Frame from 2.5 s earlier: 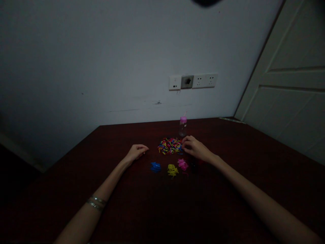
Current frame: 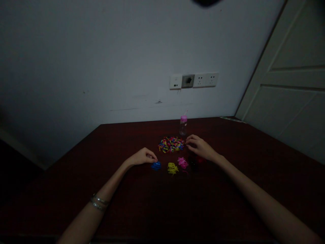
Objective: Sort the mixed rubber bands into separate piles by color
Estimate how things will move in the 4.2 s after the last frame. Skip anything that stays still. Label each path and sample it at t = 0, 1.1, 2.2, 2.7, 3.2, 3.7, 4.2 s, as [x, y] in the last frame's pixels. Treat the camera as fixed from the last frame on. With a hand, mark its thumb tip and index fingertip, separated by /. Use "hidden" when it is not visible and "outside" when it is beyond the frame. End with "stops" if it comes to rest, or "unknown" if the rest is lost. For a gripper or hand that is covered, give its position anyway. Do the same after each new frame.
left hand: [157, 162]/[158, 163] [153, 150]/[154, 152] [152, 150]/[153, 152] [164, 143]/[164, 145] [177, 146]/[176, 147] [176, 145]/[176, 147] [173, 144]/[174, 146]
right hand: [189, 146]/[185, 146] [185, 147]/[182, 146] [186, 146]/[186, 147] [184, 143]/[183, 144] [181, 146]/[180, 147] stops

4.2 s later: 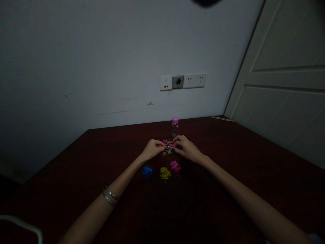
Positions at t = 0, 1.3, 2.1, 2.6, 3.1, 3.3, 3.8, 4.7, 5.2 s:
pink rubber band: [172, 146] [176, 162] hidden hidden hidden hidden hidden hidden hidden
yellow rubber band: hidden hidden hidden hidden hidden [152, 155] [149, 151] [154, 148] [165, 155]
left hand: [165, 148]/[166, 149] [153, 144]/[154, 143] [148, 147]/[149, 148] [151, 154]/[150, 154] [149, 154]/[149, 154] [150, 155]/[149, 154] [146, 152]/[148, 152] [152, 146]/[152, 148] [163, 154]/[163, 156]
right hand: [175, 148]/[174, 149] [182, 169]/[182, 173] [189, 143]/[188, 144] [189, 145]/[187, 146] [189, 145]/[187, 146] [189, 145]/[187, 147] [189, 146]/[187, 147] [182, 145]/[180, 146] [169, 158]/[167, 157]

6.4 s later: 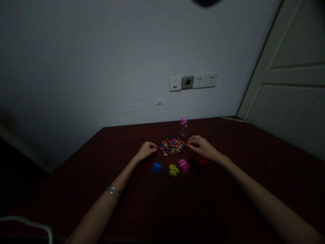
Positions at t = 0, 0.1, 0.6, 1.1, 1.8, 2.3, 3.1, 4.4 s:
red rubber band: [158, 148] [159, 149] [158, 149] [173, 153] [197, 153] hidden hidden hidden
red rubber band: hidden hidden hidden hidden hidden hidden [160, 153] [172, 148]
left hand: [156, 149]/[157, 149] [157, 150]/[158, 149] [157, 149]/[158, 150] [171, 152]/[172, 155] [162, 144]/[162, 145] [158, 146]/[159, 146] [159, 153]/[159, 153] [170, 148]/[170, 149]
right hand: [188, 146]/[187, 147] [192, 143]/[191, 145] [196, 142]/[195, 144] [181, 156]/[177, 150] [200, 153]/[199, 153] [200, 148]/[199, 149] [195, 147]/[194, 148] [176, 149]/[174, 149]

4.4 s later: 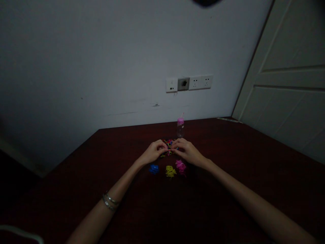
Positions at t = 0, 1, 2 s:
red rubber band: [170, 150] [198, 158] hidden
left hand: [167, 150]/[167, 151] [154, 149]/[156, 150] [155, 150]/[156, 150]
right hand: [173, 151]/[171, 151] [200, 158]/[199, 160] [193, 149]/[192, 150]

